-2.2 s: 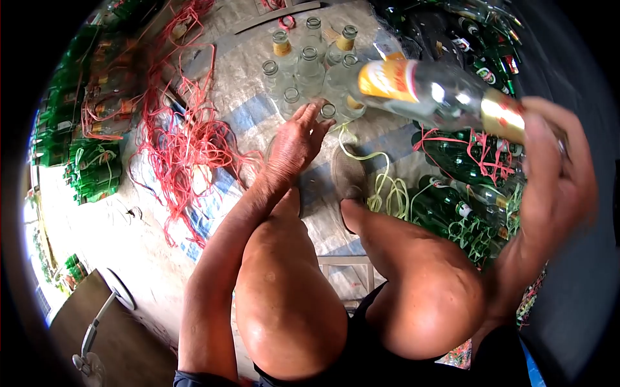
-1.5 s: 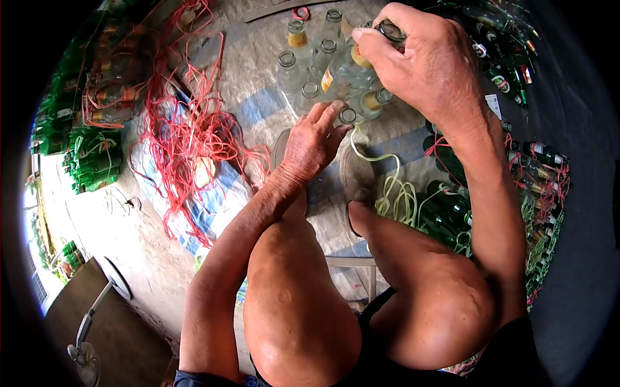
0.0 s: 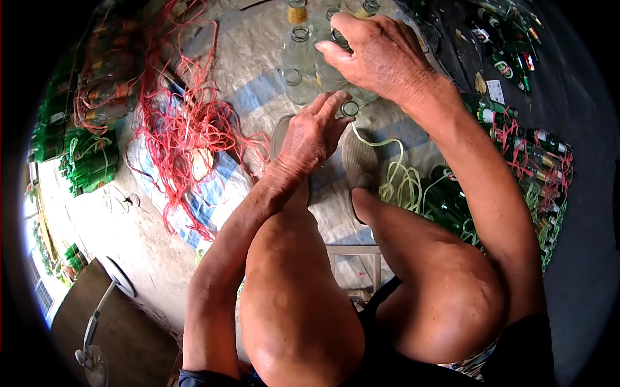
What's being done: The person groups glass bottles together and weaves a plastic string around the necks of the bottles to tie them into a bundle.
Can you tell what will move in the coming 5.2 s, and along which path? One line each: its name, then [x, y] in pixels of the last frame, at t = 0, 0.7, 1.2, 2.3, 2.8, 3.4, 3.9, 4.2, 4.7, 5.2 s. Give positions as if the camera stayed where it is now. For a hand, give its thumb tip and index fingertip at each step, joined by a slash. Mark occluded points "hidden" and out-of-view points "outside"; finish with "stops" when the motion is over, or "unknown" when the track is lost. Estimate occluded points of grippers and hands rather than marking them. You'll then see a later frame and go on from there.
clear glass bottle with yellow label and gold neck: [331, 64] [329, 67] [331, 69] [329, 79] [329, 82] [335, 74] stops
pale yellow-green plastic string: [397, 164] [397, 164] [397, 164] [397, 164] [397, 164] [397, 164] [374, 146] [374, 141] [395, 133] [410, 124]
left hand: [347, 118]/[347, 94] [350, 114]/[346, 87] [353, 113]/[347, 86] [353, 114]/[345, 90] [349, 117]/[345, 90] [287, 153]/[287, 127] [213, 184]/[218, 116] [266, 147]/[269, 101] [468, 131]/[454, 93] [441, 89]/[429, 82]
right hand: [324, 46]/[349, 35] [328, 52]/[334, 37] [328, 55]/[346, 44] [329, 63]/[341, 50] [330, 66]/[346, 57] [385, 68]/[390, 79] [364, 146]/[372, 135] [375, 145]/[379, 144] [397, 140]/[394, 147] [416, 131]/[418, 141]

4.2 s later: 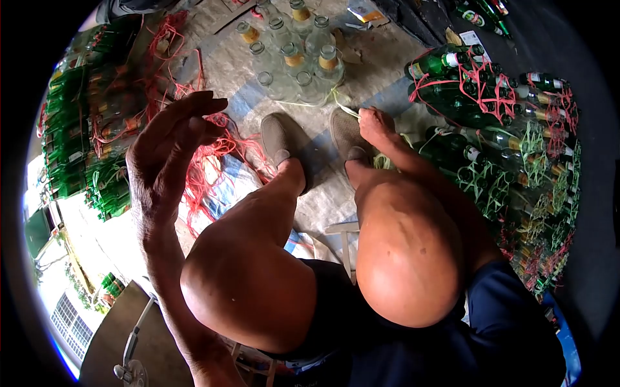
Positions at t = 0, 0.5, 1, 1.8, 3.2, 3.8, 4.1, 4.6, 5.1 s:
pale yellow-green plastic string: [358, 116] [364, 100] [366, 86] [344, 66] [342, 48] [340, 64] [337, 73] [340, 88] [362, 65]
left hand: [195, 115]/[205, 94] [289, 51]/[300, 36] [349, 40]/[345, 40] [343, 73]/[312, 55] [332, 63]/[315, 53] [337, 67]/[309, 53] [348, 87]/[318, 63] [337, 93]/[333, 79] [312, 86]/[323, 81]
right hand: [358, 118]/[362, 117] [364, 105]/[364, 112] [368, 88]/[376, 98] [349, 59]/[355, 60] [342, 44]/[350, 47] [349, 73]/[352, 73] [350, 82]/[353, 80] [351, 92]/[355, 91] [417, 53]/[425, 58]

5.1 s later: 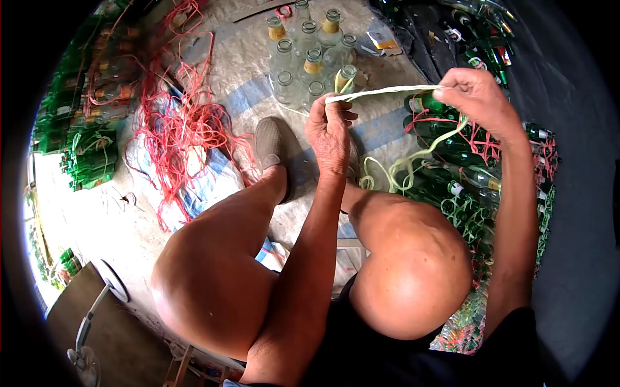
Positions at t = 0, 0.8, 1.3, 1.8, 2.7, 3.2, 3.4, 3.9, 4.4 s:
pale yellow-green plastic string: [383, 91] [307, 43] [263, 51] [271, 56] [274, 66] [330, 94] [343, 87] stops
left hand: [332, 98]/[343, 96] [300, 101]/[318, 106] [279, 98]/[299, 107] [277, 95]/[297, 100] [281, 97]/[287, 97] [342, 107]/[333, 100] [354, 94]/[333, 80] [348, 80]/[333, 67] [322, 84]/[339, 82]
right hand: [439, 93]/[443, 99] outside [255, 8]/[265, 3] [272, 9]/[281, 3] [326, 2]/[330, 9] [362, 41]/[361, 50] [367, 51]/[364, 57] [359, 62]/[356, 60] [355, 63]/[353, 62]

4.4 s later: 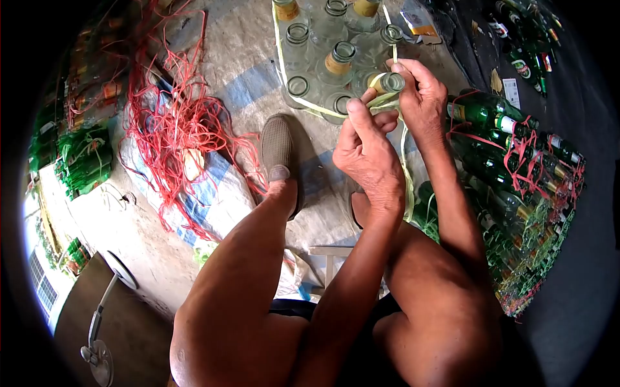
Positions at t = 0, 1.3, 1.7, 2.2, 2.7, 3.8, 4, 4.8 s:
left hand: [352, 102]/[374, 94] [367, 104]/[376, 97] [394, 111]/[374, 88] [388, 91]/[368, 74] [384, 92]/[371, 74] [382, 93]/[370, 74] [385, 94]/[369, 76] [383, 97]/[372, 85]
right hand: [398, 65]/[393, 61] [397, 69]/[393, 65] [400, 73]/[396, 65] [406, 79]/[404, 68] [405, 88]/[401, 75] [404, 104]/[401, 94] [401, 107]/[400, 97] [394, 123]/[398, 127]

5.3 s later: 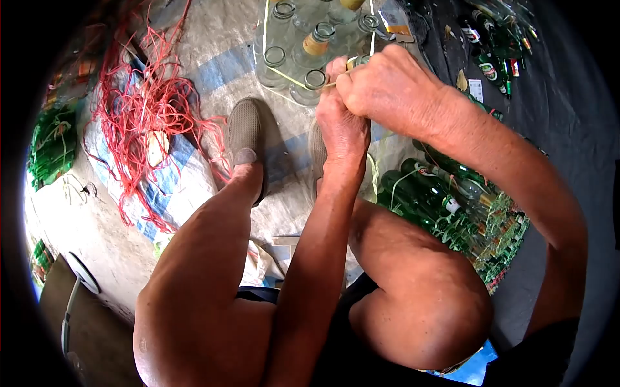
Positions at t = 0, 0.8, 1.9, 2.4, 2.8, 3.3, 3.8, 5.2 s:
pale yellow-green plastic string: [331, 84] [348, 78] [353, 78] [367, 97] [364, 89] [342, 82] [331, 86] [338, 60]
left hand: [360, 85]/[358, 76] [356, 79]/[348, 62] [357, 78]/[346, 61] [346, 93]/[344, 83] [361, 94]/[365, 99] [339, 92]/[335, 100] [325, 93]/[324, 99] [336, 85]/[348, 99]
right hand: [360, 90]/[355, 81] [347, 66]/[363, 48] [378, 84]/[379, 91] [369, 122]/[369, 121] [353, 158]/[352, 148] [372, 72]/[359, 65] [344, 76]/[343, 76] [358, 44]/[359, 26]

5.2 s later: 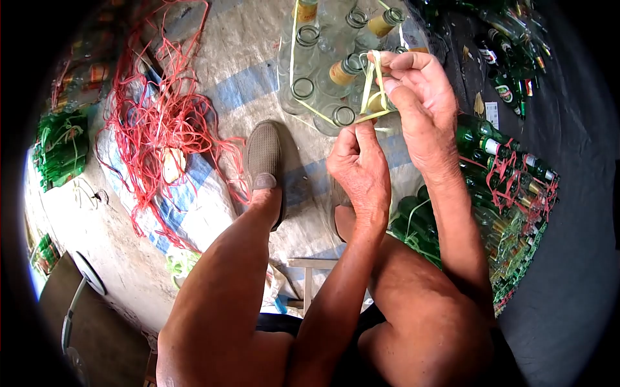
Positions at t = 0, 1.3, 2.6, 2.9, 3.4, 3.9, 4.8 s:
pale yellow-green plastic string: [368, 97] [365, 97] [371, 96] [368, 96] [351, 75] [346, 81] [359, 111]
left hand: [364, 121]/[376, 136] [367, 120]/[381, 128] [374, 117]/[386, 132] [371, 118]/[383, 131] [372, 118]/[381, 140] [372, 123]/[384, 138] [353, 137]/[358, 135]
right hand: [391, 82]/[392, 62] [373, 73]/[355, 50] [372, 78]/[376, 40] [371, 76]/[373, 36] [362, 76]/[353, 38] [356, 72]/[344, 50] [375, 106]/[351, 48]

